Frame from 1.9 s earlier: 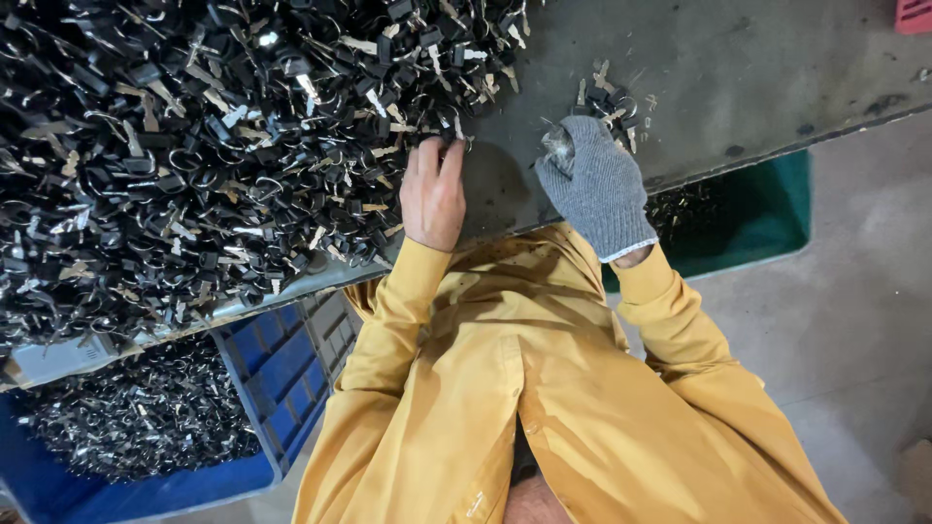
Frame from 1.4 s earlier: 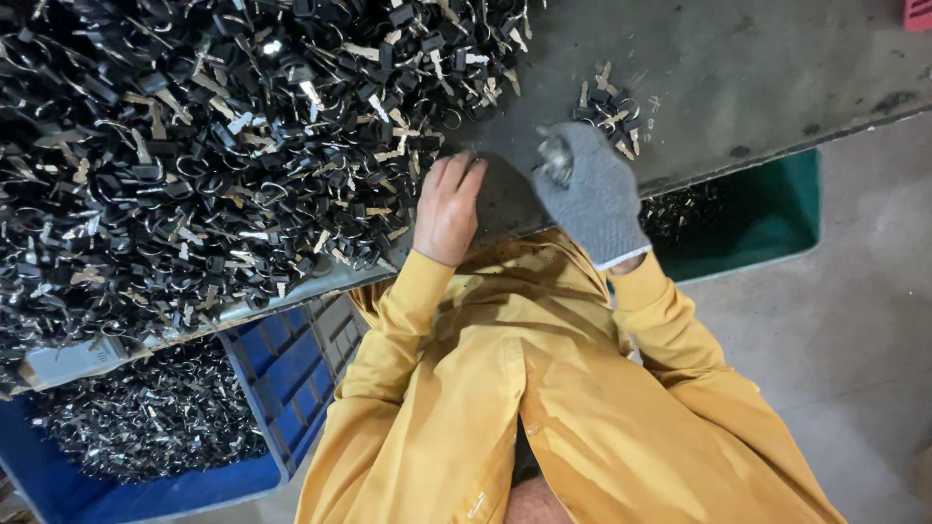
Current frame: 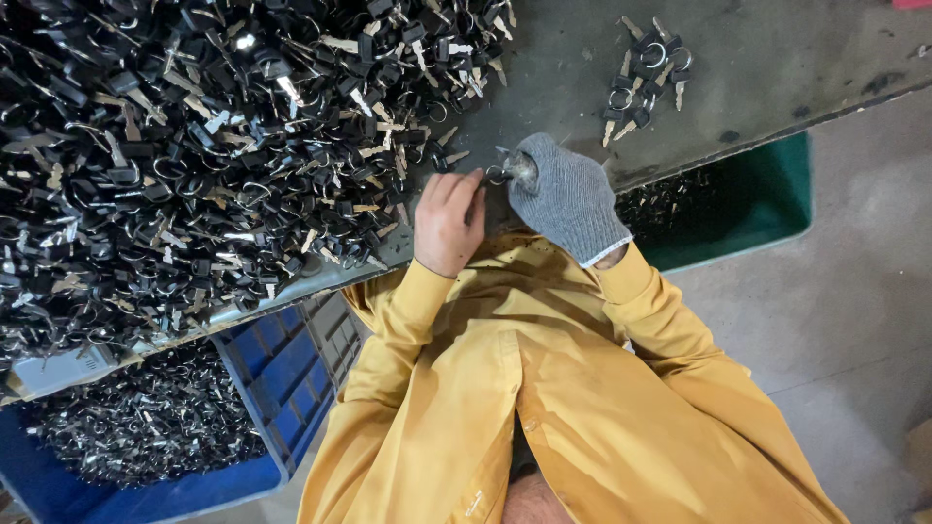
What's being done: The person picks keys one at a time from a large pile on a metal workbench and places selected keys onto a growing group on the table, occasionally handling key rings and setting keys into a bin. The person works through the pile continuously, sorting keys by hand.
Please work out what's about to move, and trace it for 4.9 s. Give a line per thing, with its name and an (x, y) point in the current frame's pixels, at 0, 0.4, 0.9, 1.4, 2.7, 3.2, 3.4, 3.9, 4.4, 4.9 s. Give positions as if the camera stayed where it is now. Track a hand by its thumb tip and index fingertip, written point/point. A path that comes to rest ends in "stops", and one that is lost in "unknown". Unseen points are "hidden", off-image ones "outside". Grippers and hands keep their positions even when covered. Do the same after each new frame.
small knife with a wrapped handle: (520, 170) (502, 192) (499, 191) (497, 189) (523, 177) (504, 187) (528, 157) (496, 188) (494, 189) (523, 158)
left hand: (479, 191)/(481, 173) (475, 192)/(470, 182) (465, 198)/(468, 184) (471, 194)/(471, 182) (479, 200)/(480, 165) (476, 196)/(477, 175) (474, 189)/(469, 176) (471, 194)/(467, 187) (471, 190)/(464, 182) (470, 199)/(478, 174)
right hand: (511, 180)/(525, 152) (498, 202)/(517, 190) (504, 202)/(507, 186) (498, 193)/(504, 172) (505, 204)/(515, 157) (502, 202)/(511, 166) (517, 168)/(535, 137) (493, 192)/(506, 180) (492, 198)/(508, 182) (507, 182)/(529, 150)

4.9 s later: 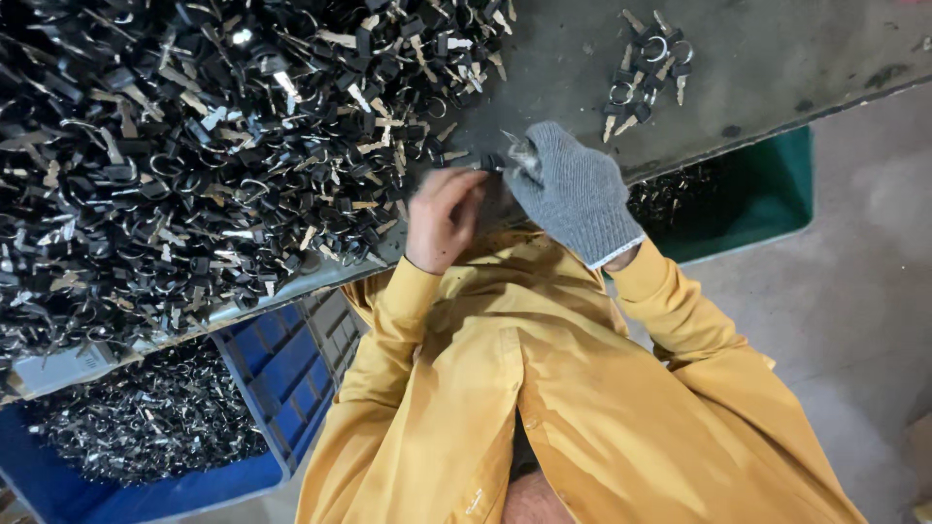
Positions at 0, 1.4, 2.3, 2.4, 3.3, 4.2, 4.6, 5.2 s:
small knife with a wrapped handle: (523, 154) (490, 195) hidden hidden (495, 192) (509, 176) (503, 182) (494, 191)
pair of black-headed keys on a ring: (491, 162) (553, 127) stops
pair of black-headed keys on a ring: (437, 151) (476, 162) (470, 165) (473, 165) (470, 175) (482, 163) (482, 164) (477, 168)
left hand: (470, 195)/(478, 171) (462, 194)/(456, 184) (462, 200)/(460, 176) (461, 202)/(465, 177) (471, 198)/(465, 167) (470, 191)/(466, 174) (460, 204)/(467, 184) (456, 195)/(457, 177)
right hand: (507, 178)/(528, 146) (487, 208)/(500, 189) (493, 212)/(501, 192) (496, 212)/(497, 189) (485, 206)/(496, 181) (501, 186)/(517, 159) (496, 192)/(494, 167) (489, 194)/(501, 184)

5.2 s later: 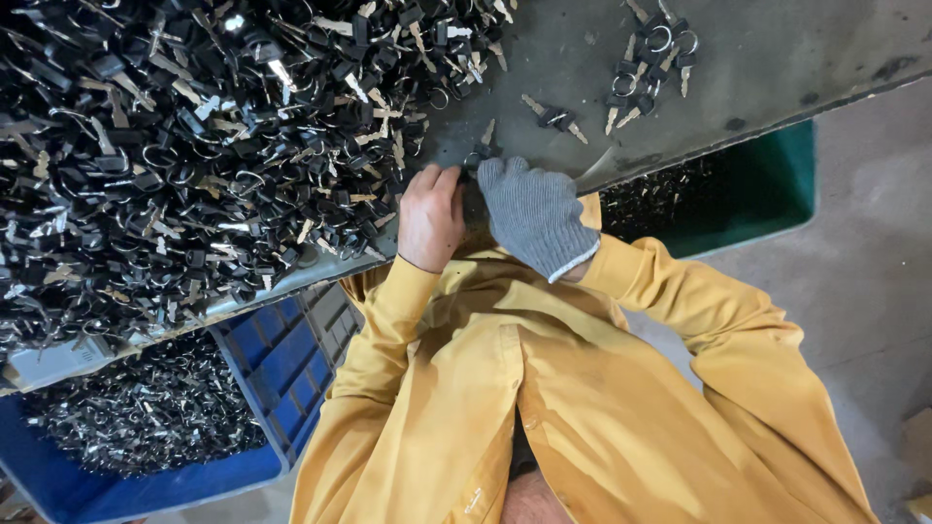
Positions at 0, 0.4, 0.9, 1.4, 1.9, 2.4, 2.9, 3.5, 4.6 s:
pair of black-headed keys on a ring: (476, 160) (471, 163) (474, 163) (475, 165) (477, 164) (473, 166) (518, 135) (582, 91) (582, 91)
pair of black-headed keys on a ring: hidden hidden hidden hidden hidden hidden (423, 137) (479, 158) (475, 156)
left hand: (455, 187)/(456, 170) (457, 190)/(449, 169) (458, 191)/(456, 176) (458, 203)/(461, 174) (462, 199)/(462, 185) (462, 201)/(464, 180) (437, 189)/(446, 149) (467, 176)/(458, 167) (458, 187)/(453, 173)
right hand: (489, 187)/(501, 177) (487, 197)/(504, 180) (489, 192)/(502, 175) (485, 205)/(492, 181) (491, 192)/(501, 179) (486, 194)/(498, 178) (488, 187)/(495, 145) (494, 192)/(509, 162) (477, 185)/(489, 166)

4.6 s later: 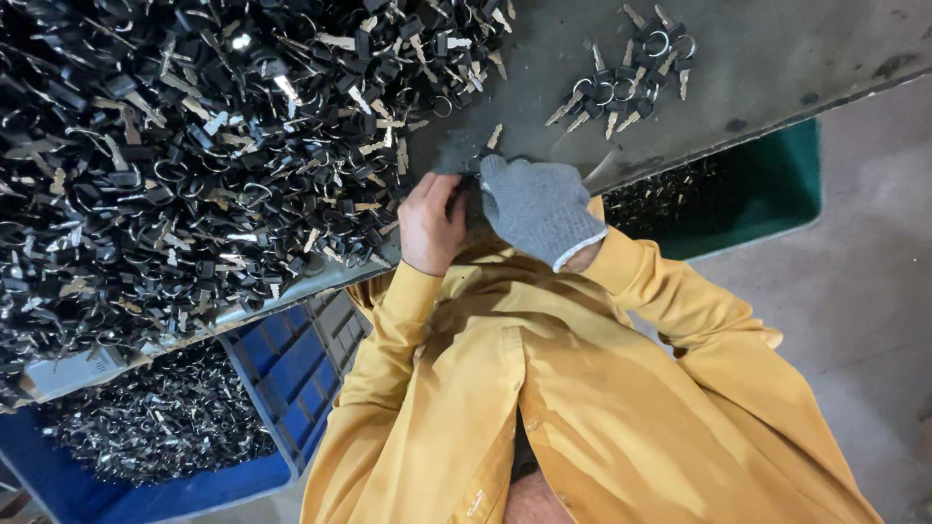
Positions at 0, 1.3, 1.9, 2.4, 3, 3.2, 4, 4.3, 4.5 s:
small knife with a wrapped handle: hidden (515, 186) (508, 183) (502, 181) (508, 180) (503, 195) (541, 155) (545, 145) (648, 109)
pair of black-headed keys on a ring: (478, 163) (489, 155) (485, 165) (486, 162) (477, 162) (479, 164) (517, 150) hidden hidden
pair of black-headed keys on a ring: (683, 48) (683, 48) (683, 48) (683, 48) (683, 48) (683, 48) (683, 48) (683, 48) (725, 39)
left hand: (462, 194)/(456, 180) (483, 171)/(478, 156) (468, 192)/(475, 175) (475, 185)/(473, 175) (473, 186)/(470, 159) (470, 184)/(462, 154) (479, 194)/(494, 163) (398, 183)/(353, 154) (438, 213)/(391, 162)
right hand: (480, 191)/(491, 172) (506, 197)/(524, 183) (504, 190)/(511, 176) (498, 183)/(513, 169) (501, 188)/(519, 170) (503, 208)/(516, 180) (542, 174)/(539, 145) (553, 142)/(544, 136) (644, 130)/(640, 102)

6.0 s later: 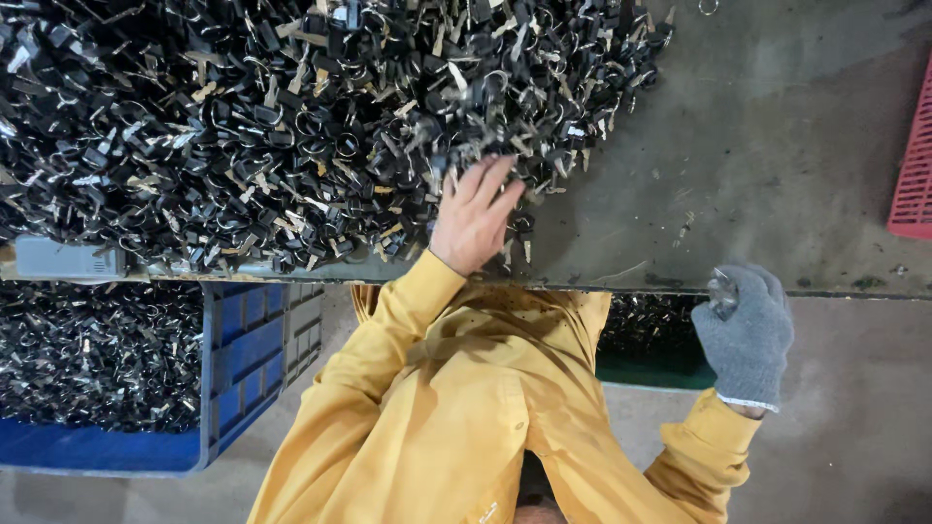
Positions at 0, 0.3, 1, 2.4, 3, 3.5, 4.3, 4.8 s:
small knife with a wrapped handle: (722, 293) (689, 285) (634, 276) (527, 215) (562, 259) (554, 261) (549, 257) (577, 271)
pair of black-headed keys on a ring: hidden hidden hidden (487, 217) (531, 255) (539, 236) (538, 237) (553, 232)
left hand: (504, 209)/(519, 183) (510, 188)/(533, 176) (501, 180)/(519, 152) (464, 258)/(481, 234) (529, 265)/(535, 246) (519, 259)/(522, 242) (521, 254)/(523, 244) (532, 258)/(557, 236)
right hand: (706, 304)/(726, 273) (676, 295)/(689, 261) (623, 279)/(633, 248) (501, 233)/(535, 200) (536, 272)/(559, 238) (545, 263)/(566, 258) (543, 263)/(558, 252) (559, 281)/(581, 253)

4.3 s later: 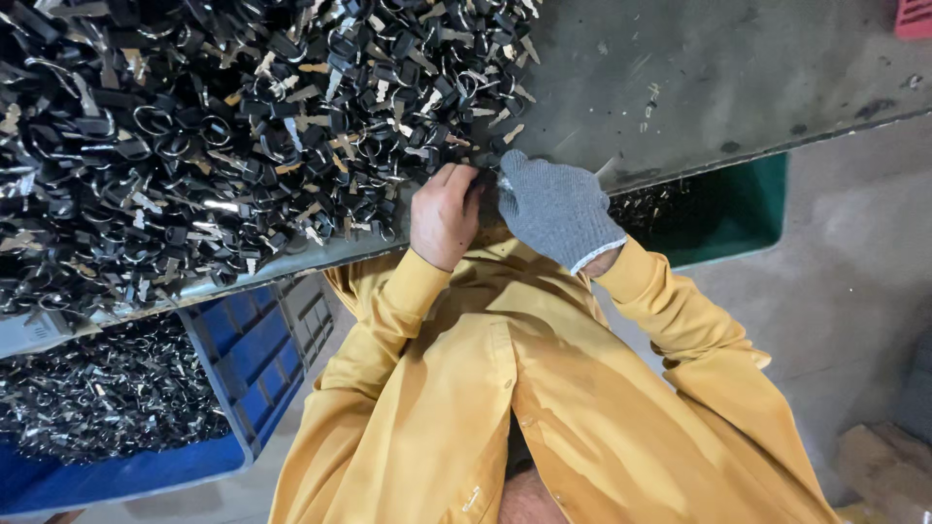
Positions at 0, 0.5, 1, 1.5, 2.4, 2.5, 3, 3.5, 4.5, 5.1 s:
small knife with a wrapped handle: (505, 183) (537, 193) (514, 180) (513, 182) (511, 185) (510, 183) (508, 188) (507, 192) (561, 159) (542, 169)
pair of black-headed keys on a ring: (489, 163) (504, 153) (497, 155) (495, 162) (496, 165) (496, 164) (497, 160) (500, 156) (533, 152) hidden
left hand: (477, 187)/(475, 176) (489, 188)/(509, 157) (485, 183)/(485, 166) (480, 182)/(484, 166) (477, 193)/(486, 176) (479, 192)/(485, 176) (479, 193)/(489, 166) (481, 185)/(500, 151) (508, 198)/(515, 183) (448, 144)/(450, 126)
right hand: (501, 192)/(515, 175) (520, 209)/(538, 170) (510, 189)/(526, 175) (524, 191)/(533, 179) (508, 193)/(520, 175) (510, 191)/(523, 175) (510, 208)/(524, 187) (499, 201)/(512, 176) (538, 172)/(568, 145) (536, 177)/(548, 149)

